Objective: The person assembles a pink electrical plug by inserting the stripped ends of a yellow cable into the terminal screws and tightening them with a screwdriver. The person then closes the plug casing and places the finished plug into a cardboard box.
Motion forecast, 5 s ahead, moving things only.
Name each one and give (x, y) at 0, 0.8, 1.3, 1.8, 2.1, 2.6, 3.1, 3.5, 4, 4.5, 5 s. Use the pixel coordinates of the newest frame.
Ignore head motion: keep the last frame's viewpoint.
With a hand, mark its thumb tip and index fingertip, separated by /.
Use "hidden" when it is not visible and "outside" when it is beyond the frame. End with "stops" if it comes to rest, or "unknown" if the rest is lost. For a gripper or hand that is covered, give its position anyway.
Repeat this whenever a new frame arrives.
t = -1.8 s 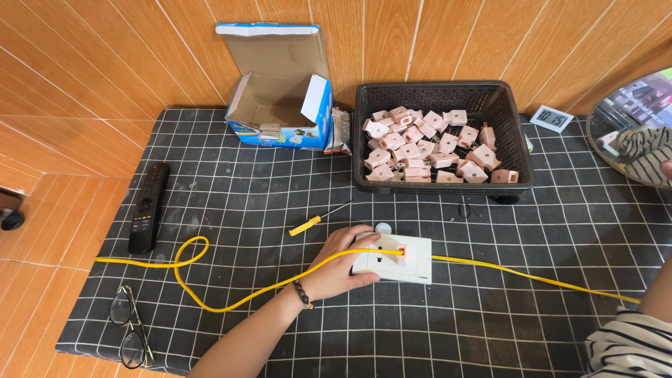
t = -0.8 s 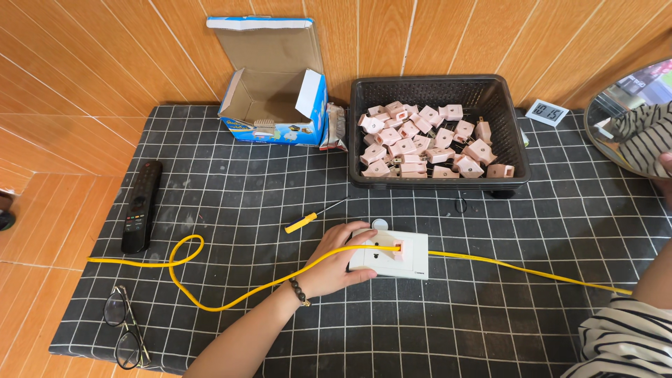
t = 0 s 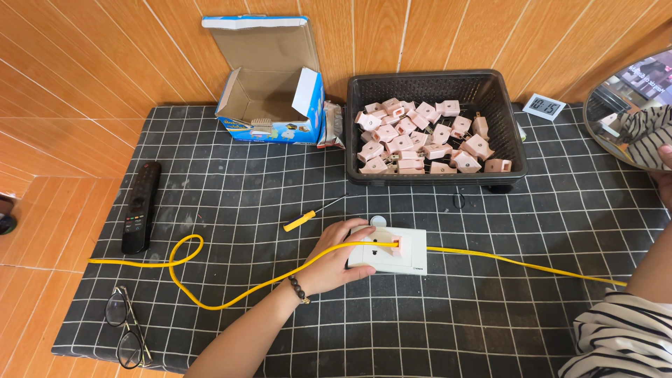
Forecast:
blue cardboard box: (269, 92) (269, 92) (269, 92) (269, 92) (269, 92) (269, 92) (269, 92) (269, 92) (270, 98) (276, 126) (283, 119)
left hand: (372, 272)/(374, 230) (375, 272)/(376, 226) (372, 275)/(370, 222) (374, 274)/(371, 219) (374, 274)/(371, 220) (374, 272)/(370, 219) (374, 273)/(372, 223) outside/(328, 358) (278, 142)/(289, 112) (303, 182)/(304, 180) (315, 164)/(321, 151)
right hand: (649, 125)/(667, 89) (642, 150)/(671, 136) (390, 272)/(407, 215) (387, 292)/(400, 214) (388, 282)/(390, 226) (390, 281)/(393, 225) (388, 281)/(389, 230) (387, 281)/(391, 230) (387, 283)/(389, 233) (389, 280)/(391, 232) (391, 293)/(393, 227)

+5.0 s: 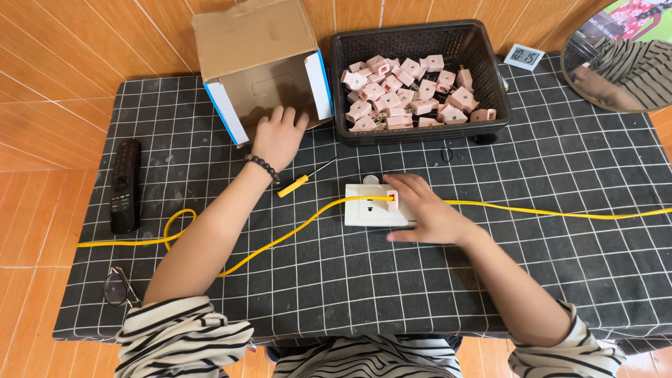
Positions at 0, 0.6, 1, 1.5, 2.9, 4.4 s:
left hand: (302, 126)/(307, 111) (239, 105)/(188, 69) (195, 113)/(183, 77) (216, 100)/(203, 99) (229, 104)/(209, 91) (347, 251)/(355, 228)
right hand: (387, 242)/(384, 180) (292, 117)/(282, 75) (319, 83)/(327, 78) (316, 91)/(327, 78) (314, 68)/(323, 60) (397, 243)/(402, 182)

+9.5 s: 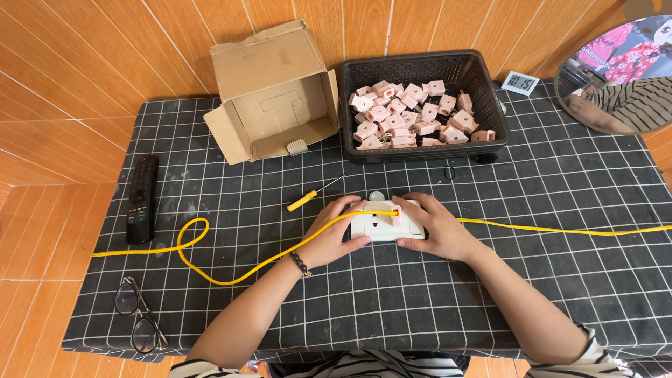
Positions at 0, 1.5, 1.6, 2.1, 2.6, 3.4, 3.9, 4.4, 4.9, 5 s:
white power socket block: (387, 222) (387, 221) (387, 221) (387, 221) (386, 221) (386, 220) (386, 221) (402, 230) (570, 211) (574, 211)
pink plug with yellow cable: (395, 215) (395, 215) (395, 215) (395, 215) (395, 215) (395, 215) (395, 215) (396, 224) (365, 187) (371, 187)
left hand: (367, 239)/(366, 198) (368, 237)/(364, 191) (368, 237)/(363, 190) (368, 237)/(363, 190) (367, 238)/(366, 198) (368, 238)/(363, 190) (366, 239)/(366, 201) (396, 233)/(399, 213) (371, 201)/(369, 181) (371, 201)/(370, 181)
right hand: (397, 244)/(394, 199) (398, 244)/(394, 199) (398, 243)/(396, 193) (398, 245)/(397, 192) (397, 244)/(396, 197) (397, 244)/(398, 190) (399, 245)/(401, 191) (399, 251)/(406, 198) (560, 219)/(629, 204) (562, 222)/(623, 210)

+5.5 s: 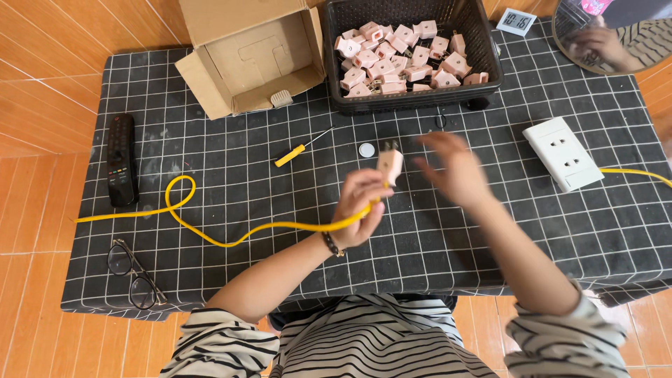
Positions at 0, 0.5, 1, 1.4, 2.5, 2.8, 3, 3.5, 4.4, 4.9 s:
pink plug with yellow cable: (390, 165) (400, 182) (401, 182) (401, 182) (363, 146) (365, 145) (361, 141) (364, 143) (372, 152) (379, 143)
small white round cap: (366, 150) (407, 151) (490, 113) (501, 104) stops
left hand: (385, 200)/(394, 187) (389, 216)/(397, 206) (391, 211)/(399, 203) (391, 207)/(399, 200) (354, 176)/(361, 169) (356, 175)/(364, 169) (350, 173)/(358, 166) (355, 173)/(363, 167) (368, 174)/(370, 166) (447, 248)/(467, 232)
right hand: (418, 162)/(416, 140) (402, 154)/(405, 146) (485, 109)/(487, 102) (438, 136)/(437, 122) (401, 192)/(410, 157) (447, 154)/(461, 124) (339, 237)/(334, 209) (488, 152)/(496, 123) (387, 140)/(364, 153) (386, 131)/(368, 136)

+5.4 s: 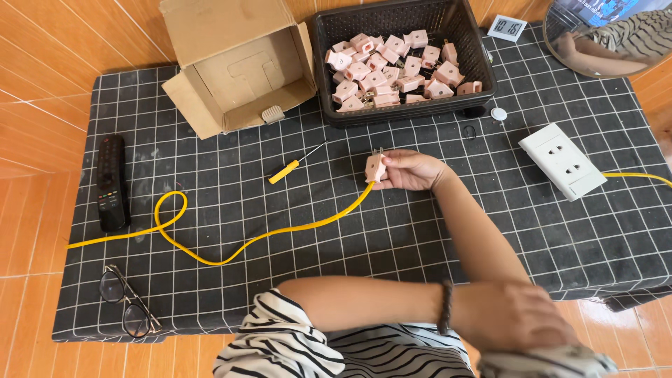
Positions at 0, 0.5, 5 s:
pink plug with yellow cable: (375, 168) (375, 184) (377, 189)
left hand: (567, 361)/(597, 354) outside/(564, 366) outside/(239, 356)
right hand: (376, 158)/(360, 164) (373, 174)/(369, 184) (509, 221)/(505, 218)

